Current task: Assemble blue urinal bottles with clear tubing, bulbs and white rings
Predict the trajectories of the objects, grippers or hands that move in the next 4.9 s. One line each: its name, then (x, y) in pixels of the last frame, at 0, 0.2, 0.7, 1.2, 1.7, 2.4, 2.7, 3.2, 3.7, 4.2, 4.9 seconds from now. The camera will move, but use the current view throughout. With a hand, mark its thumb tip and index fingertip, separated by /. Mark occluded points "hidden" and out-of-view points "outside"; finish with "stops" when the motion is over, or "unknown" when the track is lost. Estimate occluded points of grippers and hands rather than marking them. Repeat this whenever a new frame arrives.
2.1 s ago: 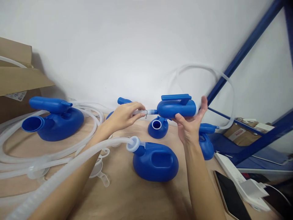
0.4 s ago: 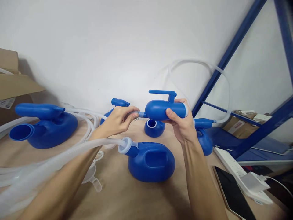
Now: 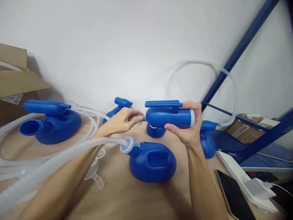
blue bulb with handle: (168, 117) (171, 110) (175, 108) (176, 107) (171, 111) (169, 110) (168, 111) (170, 107) (133, 111) (101, 82) (135, 113)
long clear tube: (69, 155) (75, 164) (68, 158) (73, 156) (73, 155) (70, 160) (70, 158) (63, 160) (50, 168) (59, 173) (66, 161)
clear cap with tab: (111, 145) hidden hidden hidden hidden hidden hidden hidden hidden hidden (149, 112)
small metal hose clip: (141, 121) (144, 113) (143, 104) (143, 105) (144, 107) (144, 105) (143, 107) (144, 109) hidden hidden hidden
left hand: (144, 117)/(143, 123) (144, 111)/(145, 113) (144, 107)/(147, 111) (144, 109)/(145, 114) (148, 112)/(142, 122) (148, 108)/(144, 118) (148, 110)/(145, 120) (147, 115)/(147, 121) (130, 119)/(131, 97) (89, 88)/(97, 76) (137, 124)/(140, 107)
right hand: (163, 123)/(179, 109) (168, 116)/(182, 103) (170, 112)/(187, 102) (174, 113)/(188, 102) (164, 118)/(184, 105) (162, 117)/(183, 106) (161, 118)/(179, 106) (168, 110)/(179, 100) (136, 129)/(153, 95) unknown

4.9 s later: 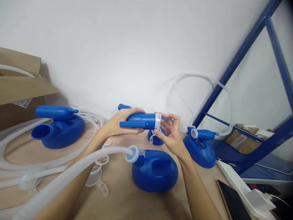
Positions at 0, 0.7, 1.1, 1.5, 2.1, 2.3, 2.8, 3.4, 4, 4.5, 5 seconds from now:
blue bulb with handle: (142, 121) (153, 127) (150, 127) (150, 136) (154, 135) (152, 124) (144, 111) (147, 113) (147, 114) (139, 108) (156, 126)
long clear tube: (80, 166) (91, 167) (91, 164) (90, 164) (89, 167) (87, 168) (87, 169) (88, 168) (85, 171) stops
clear cap with tab: (158, 122) (167, 130) (166, 131) (167, 135) (171, 134) (168, 121) (156, 104) (161, 107) (162, 110) (152, 102) (175, 126)
left hand: (144, 132)/(147, 116) (156, 133)/(156, 122) (150, 138)/(156, 112) (148, 146)/(155, 125) (154, 147)/(157, 127) (154, 137)/(153, 116) (150, 123)/(142, 104) (150, 124)/(146, 104) (147, 123)/(146, 104) (142, 117)/(137, 97) (156, 138)/(155, 115)
right hand: (154, 129)/(160, 120) (168, 114)/(158, 116) (163, 119)/(158, 121) (169, 123)/(156, 118) (175, 118)/(165, 106) (178, 117)/(173, 108) (162, 124)/(160, 125) (161, 126)/(159, 124) (157, 129)/(155, 128) (150, 129)/(145, 126) (162, 127)/(166, 114)

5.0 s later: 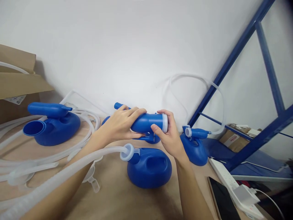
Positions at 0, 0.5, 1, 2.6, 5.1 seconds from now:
blue bulb with handle: (147, 123) (158, 123) (167, 144) (158, 150) (162, 109)
blue urinal bottle: (149, 168) (149, 168) (149, 168) (149, 168) (142, 125)
long clear tube: (76, 166) (71, 166) (71, 173) (72, 166) (99, 47)
clear cap with tab: (165, 123) (180, 123) (190, 149) (166, 161) (184, 125)
left hand: (147, 134)/(147, 113) (147, 135)/(147, 111) (147, 129)/(151, 124) (145, 137)/(150, 133) outside/(7, 72)
right hand: (152, 123)/(157, 112) (166, 122)/(171, 110) (171, 150)/(172, 131) (169, 175)/(149, 132) (156, 126)/(164, 121)

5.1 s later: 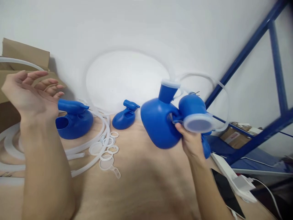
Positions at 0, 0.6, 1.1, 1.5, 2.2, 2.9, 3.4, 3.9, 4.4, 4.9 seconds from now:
blue bulb with handle: (193, 111) (224, 159) (201, 146) (207, 151) stops
blue urinal bottle: (160, 122) (199, 173) (195, 165) (194, 164) (201, 169) stops
long clear tube: (124, 50) (141, 118) (130, 130) (128, 133) (132, 133) (137, 133) (154, 148) (167, 119) (176, 99) (167, 105)
clear cap with tab: (199, 123) (239, 173) (207, 151) (226, 165) stops
blue urinal bottle: (164, 129) (164, 129) (164, 129) (164, 129) (160, 130) (161, 137) (158, 142) (163, 145) (167, 144) (156, 141)
blue bulb with handle: (170, 117) (170, 117) (170, 117) (170, 117) (170, 117) (164, 120) (158, 120) (163, 121) (166, 121) (156, 120)
left hand: (31, 73)/(45, 73) (125, 117)/(120, 112) (115, 122)/(110, 119) (114, 128)/(112, 123) unknown
right hand: (174, 123)/(178, 119) (212, 167)/(212, 160) (195, 151)/(202, 140) (180, 161)/(179, 156) (157, 130)/(161, 124) (158, 147)/(155, 134) (156, 154)/(150, 141) (157, 156)/(147, 137) (159, 153)/(156, 121) (152, 135)/(148, 124)

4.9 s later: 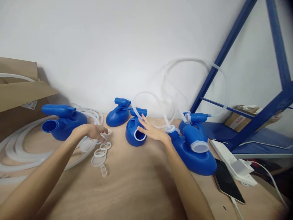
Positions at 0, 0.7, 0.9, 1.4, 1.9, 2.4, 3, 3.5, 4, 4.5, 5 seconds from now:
blue urinal bottle: (135, 133) (127, 134) (124, 136) (127, 145) (129, 139) (125, 141) (123, 146) (130, 153) (140, 158) (141, 155) (143, 157)
blue bulb with handle: (139, 112) (137, 113) (132, 115) (118, 123) (124, 123) (121, 126) (127, 131) (137, 136) (147, 137) (153, 137) (155, 139)
white plastic ring: (106, 145) (107, 144) (108, 142) (105, 120) (112, 119) hidden hidden (122, 132) (136, 142) (144, 141) (149, 146)
clear cap with tab: hidden hidden hidden hidden hidden hidden hidden (97, 139) (97, 139) (105, 139) (114, 139)
left hand: (107, 141)/(109, 135) (106, 150)/(110, 146) (106, 148)/(113, 140) (108, 122)/(111, 116) (119, 115)/(115, 118) (116, 113)/(116, 117) (121, 116)/(127, 116) (123, 122)/(133, 121) (135, 145)/(142, 128) (101, 154)/(111, 144) (108, 144)/(110, 143)
right hand: (136, 127)/(136, 118) (120, 149)/(124, 128) (119, 147)/(120, 135) (133, 144)/(136, 141) (120, 131)/(129, 118) (118, 141)/(125, 121) (125, 143)/(127, 123) (142, 140)/(137, 129) (155, 131)/(143, 130) (161, 126)/(148, 131) (162, 124)/(149, 134)

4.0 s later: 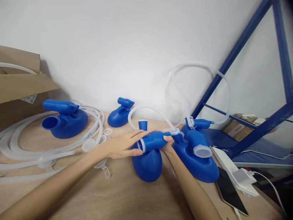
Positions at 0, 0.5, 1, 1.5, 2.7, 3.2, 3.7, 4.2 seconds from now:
blue urinal bottle: (147, 163) (148, 160) (151, 162) (147, 164) (139, 165) stops
blue bulb with handle: (154, 141) (158, 141) (161, 143) (153, 142) (129, 131) (136, 121) (136, 125) (148, 121)
white plastic ring: (142, 145) (149, 144) (155, 150) (144, 148) hidden hidden hidden hidden
clear cap with tab: (103, 139) (111, 140) (120, 141) (129, 142) (109, 126) (114, 123) (121, 123) (129, 123)
left hand: (142, 149)/(148, 131) (103, 155)/(113, 144) (110, 145)/(112, 144) (136, 133)/(132, 135) (131, 134)/(129, 123) (122, 88)/(133, 108) (115, 114)/(139, 100) (143, 120)/(140, 103)
right hand: (162, 135)/(149, 133) (169, 130)/(154, 134) (169, 128)/(154, 138) (166, 128)/(151, 133) (144, 142)/(144, 118) (138, 121)/(139, 112) (142, 114)/(139, 114) (159, 110)/(150, 109)

